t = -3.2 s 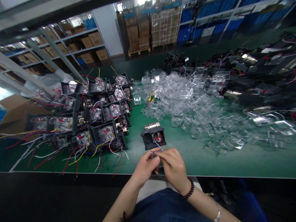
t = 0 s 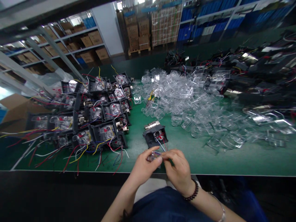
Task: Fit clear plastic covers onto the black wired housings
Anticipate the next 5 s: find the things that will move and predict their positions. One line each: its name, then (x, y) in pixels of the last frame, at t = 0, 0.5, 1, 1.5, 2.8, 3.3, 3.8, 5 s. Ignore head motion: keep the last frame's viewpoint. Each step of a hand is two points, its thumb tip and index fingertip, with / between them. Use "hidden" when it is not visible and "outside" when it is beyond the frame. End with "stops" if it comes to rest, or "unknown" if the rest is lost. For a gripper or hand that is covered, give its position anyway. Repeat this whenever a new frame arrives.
left hand: (161, 158)/(159, 148) (162, 158)/(162, 147) (162, 162)/(161, 144) (159, 159)/(159, 142) (147, 143)/(149, 145) (147, 144)/(150, 146) (149, 146)/(150, 149) (144, 142)/(143, 145)
right hand: (166, 155)/(162, 160) (165, 157)/(161, 161) (164, 158)/(160, 162) (163, 158)/(162, 157) (159, 155)/(157, 153) (158, 154)/(156, 157) (162, 148)/(161, 152) (162, 154)/(163, 159)

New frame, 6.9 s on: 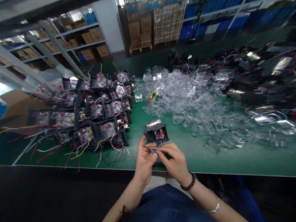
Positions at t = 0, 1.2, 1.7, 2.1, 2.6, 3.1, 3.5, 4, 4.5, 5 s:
left hand: (156, 154)/(145, 137) (154, 155)/(147, 140) (154, 152)/(158, 148) (152, 149)/(154, 150) (154, 167)/(152, 147) (161, 167)/(154, 149) (163, 168)/(155, 150) (162, 167)/(156, 148) (161, 166)/(149, 142) (157, 162)/(151, 145)
right hand: (158, 151)/(156, 153) (161, 148)/(161, 152) (162, 149)/(162, 154) (161, 150)/(161, 155) (161, 154)/(162, 158) (158, 152)/(157, 155) (157, 152)/(156, 155) (157, 152)/(156, 154) (157, 154)/(152, 152) (161, 153)/(155, 151)

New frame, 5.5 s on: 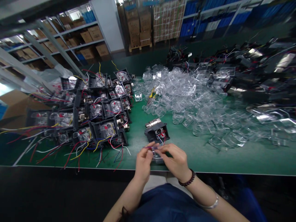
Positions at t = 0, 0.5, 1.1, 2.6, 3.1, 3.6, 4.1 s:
clear plastic cover: (156, 154) (151, 154) (150, 154) (149, 153) stops
left hand: (152, 150)/(154, 144) (142, 138)/(144, 140) (142, 138)/(143, 140) (142, 140)/(144, 142) (151, 154)/(150, 142) (158, 160)/(154, 145) (159, 161)/(153, 142)
right hand: (160, 149)/(159, 153) (161, 161)/(158, 160) (166, 153)/(162, 154) (154, 150)/(150, 150) (155, 148)/(152, 150) (155, 148)/(152, 150) (158, 151)/(154, 148)

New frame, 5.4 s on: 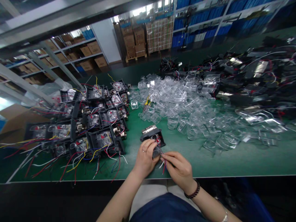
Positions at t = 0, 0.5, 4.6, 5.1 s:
left hand: (158, 153)/(157, 143) (155, 157)/(160, 150) unknown
right hand: (165, 159)/(160, 157) (161, 165)/(156, 167) outside outside

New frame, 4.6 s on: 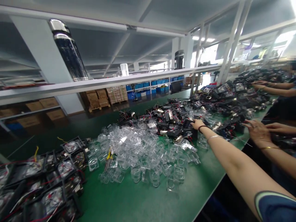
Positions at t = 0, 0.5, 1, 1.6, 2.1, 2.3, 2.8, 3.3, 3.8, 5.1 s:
black wired housing with metal cylinder: hidden (197, 115) (142, 177) (109, 221) (112, 219) (115, 218) (117, 218) (117, 218) (117, 218) (118, 215)
right hand: (189, 120)/(191, 118) (191, 106)/(189, 107) (143, 159)/(148, 164) (119, 212)/(120, 207) (120, 210)/(116, 204) (124, 214)/(120, 202) outside outside outside outside

